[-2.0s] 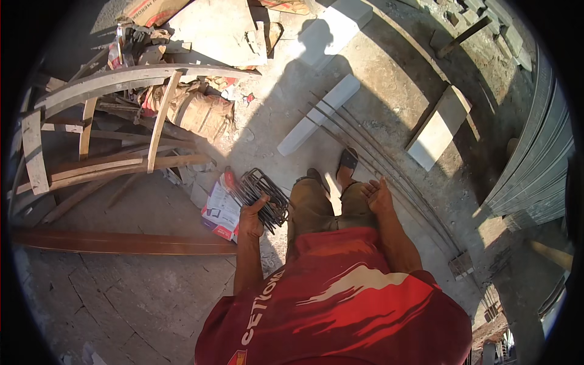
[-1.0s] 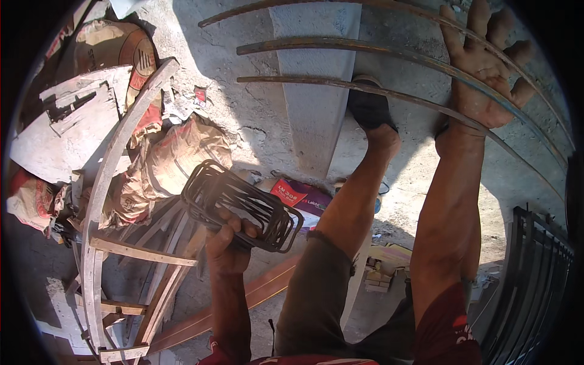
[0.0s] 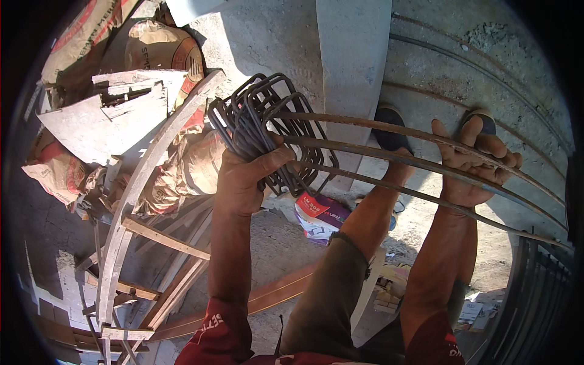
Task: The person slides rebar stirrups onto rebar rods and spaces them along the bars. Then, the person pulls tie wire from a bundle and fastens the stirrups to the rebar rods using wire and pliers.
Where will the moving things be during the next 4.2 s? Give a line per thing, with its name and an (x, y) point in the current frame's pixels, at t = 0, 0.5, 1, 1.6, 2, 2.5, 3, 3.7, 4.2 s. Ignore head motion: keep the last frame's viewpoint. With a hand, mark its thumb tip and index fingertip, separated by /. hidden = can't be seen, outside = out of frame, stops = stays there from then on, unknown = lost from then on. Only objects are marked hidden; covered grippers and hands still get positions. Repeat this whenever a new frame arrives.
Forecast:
bundle of rectangular rebar stirrups: (272, 133) (269, 137) (317, 135) (315, 139) (383, 146) (391, 126) (398, 118) (393, 118) (393, 118)
long rusty rebar rod: (424, 136) (415, 145) (424, 156) (417, 159) (443, 147) (448, 128) (458, 124) (459, 129) (484, 115)
long grey rebar rod: (424, 164) (416, 171) (425, 177) (419, 178) (445, 168) (449, 147) (458, 142) (458, 149) (478, 159)
long rusty rebar rod: (424, 196) (416, 202) (425, 209) (422, 207) (447, 201) (450, 180) (458, 174) (457, 182) (478, 166)
left hand: (280, 157)/(278, 141) (269, 161)/(267, 138) (321, 177)/(324, 146) (321, 190)/(333, 147) (393, 176)/(394, 163) (368, 165)/(361, 148) (363, 141)/(360, 136) (306, 102)/(296, 93) (303, 80)/(291, 72)
right hand: (517, 161)/(516, 176) (516, 160)/(509, 188) (512, 157)/(503, 189) (512, 163)/(502, 196) (512, 153)/(500, 176) (519, 139)/(507, 145) (521, 132)/(507, 123) (520, 138)/(484, 77) (508, 162)/(492, 143)

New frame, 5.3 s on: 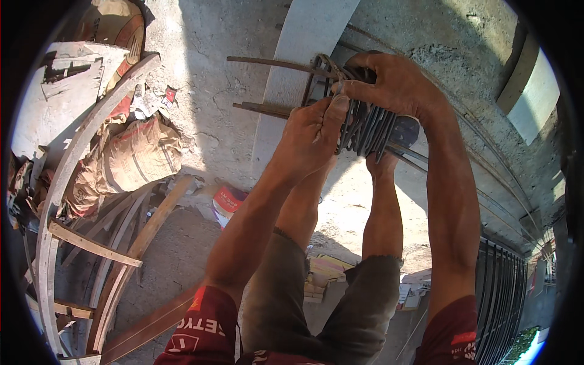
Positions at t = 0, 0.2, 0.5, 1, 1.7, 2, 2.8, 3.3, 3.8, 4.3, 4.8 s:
bundle of rectangular rebar stirrups: (363, 123) (378, 120) (368, 123) (375, 120) (357, 126) (355, 122) (366, 82) (371, 84) stops
long rusty rebar rod: (461, 128) (461, 128) (461, 128) (461, 128) (317, 67) (327, 68) (364, 38) (364, 38) (351, 36) (355, 35) (457, 116)
long grey rebar rod: (411, 152) (411, 152) (411, 152) (411, 152) (411, 152) (298, 114) (323, 80) (327, 73) (356, 66) (348, 70) (342, 71)
left hand: (345, 103)/(342, 117) (335, 100)/(328, 90) (319, 94)/(309, 69) (339, 105)/(337, 80) (261, 96)/(238, 96) (268, 106)/(254, 97) (269, 57)/(255, 59) (256, 60)/(263, 49) (213, 1)/outside outside (219, 39)/(226, 39)
right hand: (344, 89)/(363, 71) (369, 91)/(389, 86) (357, 92)/(362, 76) (363, 99)/(360, 87) (339, 68)/(351, 58) (336, 75)/(353, 73) (378, 112)/(392, 89) (397, 122)/(415, 103) (447, 125)/(452, 130) (438, 126)/(445, 133) (430, 124)/(442, 127)

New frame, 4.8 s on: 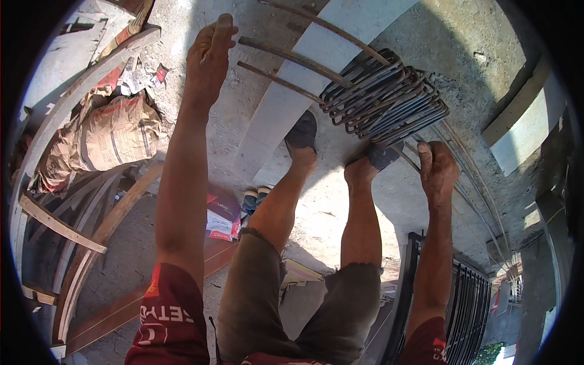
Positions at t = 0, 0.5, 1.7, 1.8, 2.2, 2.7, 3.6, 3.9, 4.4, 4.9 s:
bundle of rectangular rebar stirrups: (383, 99) (383, 99) (365, 108) (369, 107) (435, 178) (472, 213) stops
long grey rebar rod: (342, 80) (336, 75) (419, 139) stops
long rusty rebar rod: (318, 99) (317, 120) (416, 183) stops
rectangular rebar stirrup: hidden hidden hidden hidden (357, 104) (357, 104) (383, 111) (376, 98) (365, 110) (367, 97)
left hand: (232, 23)/(236, 25) (238, 83)/(242, 81) (307, 123)/(318, 116) (313, 117)/(334, 104) (423, 186)/(404, 169) (349, 152)/(344, 143) (352, 143)/(354, 136) (361, 137)/(363, 126) (353, 132)/(349, 121) (365, 127)/(365, 115)
right hand: (417, 144)/(428, 149) (413, 142)/(429, 148) (339, 120)/(379, 69) (345, 123)/(387, 75) (427, 180)/(459, 155) (410, 166)/(417, 160) (382, 125)/(375, 139) (375, 127)/(370, 131) (366, 135)/(358, 136) (412, 160)/(409, 166)

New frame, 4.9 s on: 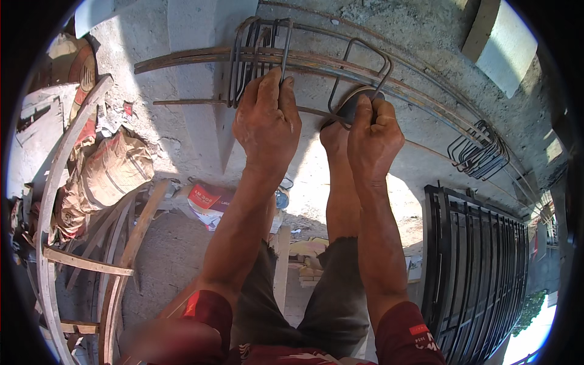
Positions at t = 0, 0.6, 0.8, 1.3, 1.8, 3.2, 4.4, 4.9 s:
long rusty rebar rod: (365, 71) (365, 71) (365, 71) (365, 71) (365, 71) (365, 71) (336, 6) (382, 9)
long grey rebar rod: (365, 80) (365, 80) (365, 80) (365, 80) (365, 80) (365, 80) (365, 80) (343, 71)
long rusty rebar rod: (328, 115) (328, 115) (328, 115) (328, 115) (328, 115) (321, 110) (332, 81) (340, 78)
rectangular rebar stirrup: (239, 62) (239, 62) (239, 62) (245, 62) (237, 17) stops
rectangular rebar stirrup: hidden (258, 69) (258, 69) (282, 65) (322, 81) (393, 52) stops
rectangular rebar stirrup: (360, 80) (396, 89) (386, 101) (386, 101) (386, 101) (397, 99) (420, 79) (410, 56)
rectangular rebar stirrup: (276, 55) (454, 130) (452, 131) (452, 131) (452, 131) hidden hidden hidden
left hand: (285, 86)/(278, 74) (371, 128)/(370, 113) (243, 104)/(230, 92) (247, 99)/(249, 92) (236, 91)/(219, 80) (207, 106)/(218, 110) (155, 21)/(152, 24) (148, 46)/(155, 55)
right hand: (368, 102)/(369, 111) (455, 141)/(459, 146) (394, 114)/(396, 114) (261, 85)/(260, 92) (318, 94)/(332, 87) (407, 107)/(411, 103) (421, 50)/(430, 61) (397, 44)/(414, 26)

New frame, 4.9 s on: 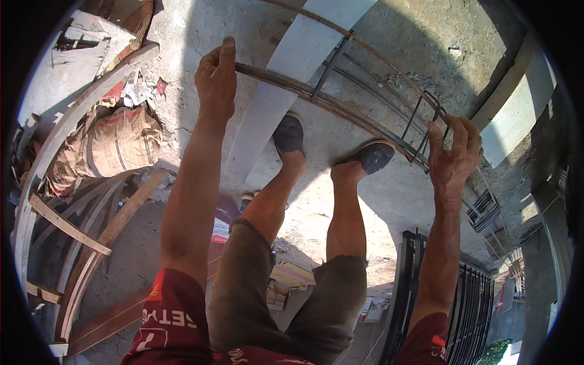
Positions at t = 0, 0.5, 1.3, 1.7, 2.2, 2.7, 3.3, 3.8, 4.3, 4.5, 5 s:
long grey rebar rod: (374, 125) (357, 86) (415, 129) (399, 118) stops
long rusty rebar rod: (370, 130) (356, 118) (412, 156) (399, 147) (400, 148) (384, 136) stops
rectangular rebar stirrup: (331, 66) (331, 66) (331, 66) (331, 66) (331, 66) (331, 66) (331, 66) (331, 63) (359, 80) (388, 104) (396, 106)
rectangular rebar stirrup: (431, 132) (437, 137) (437, 137) (437, 137) (442, 139) stops
left hand: (238, 41)/(229, 50) (235, 66)/(245, 62) (227, 66)/(238, 66) (316, 93)/(296, 82) (397, 149)/(396, 141) (268, 42)/(239, 36) (232, 149)/(224, 150) (314, 103)/(306, 95) (343, 119)/(344, 111) (371, 137)/(372, 130) (379, 137)/(377, 131)
right hand: (427, 123)/(442, 114) (360, 98)/(367, 97) (356, 94)/(370, 87) (427, 171)/(429, 172) (411, 161)/(413, 161) (470, 159)/(480, 158) (409, 157)/(422, 151) (438, 104)/(445, 99) (379, 54)/(388, 49) (409, 80)/(418, 75) (440, 117)/(461, 123)

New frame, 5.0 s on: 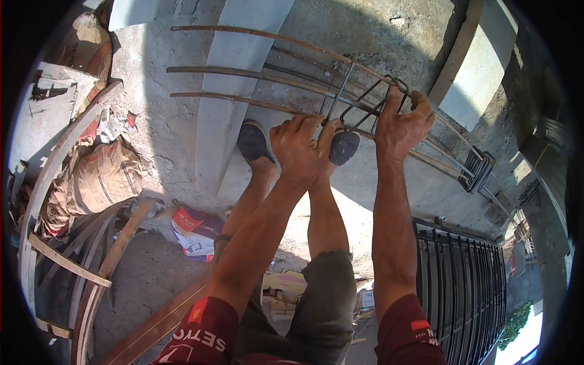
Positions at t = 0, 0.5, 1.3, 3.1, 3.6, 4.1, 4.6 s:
rectangular rebar stirrup: (337, 89) (320, 77) (311, 82) hidden hidden hidden hidden
rectangular rebar stirrup: (362, 103) (362, 103) (406, 116) hidden hidden hidden hidden
rectangular rebar stirrup: (391, 100) (412, 120) (450, 148) hidden hidden hidden hidden
left hand: (327, 124)/(324, 119) (316, 110)/(315, 107) (392, 138)/(387, 142) (479, 236)/(473, 219) (502, 215)/(502, 212) (532, 251)/(531, 242) (515, 235)/(512, 231)
right hand: (388, 89)/(413, 89) (413, 123)/(415, 125) (450, 147)/(450, 150) (425, 297)/(420, 290) (421, 297)/(418, 289) (448, 272)/(448, 268) (489, 267)/(490, 265)

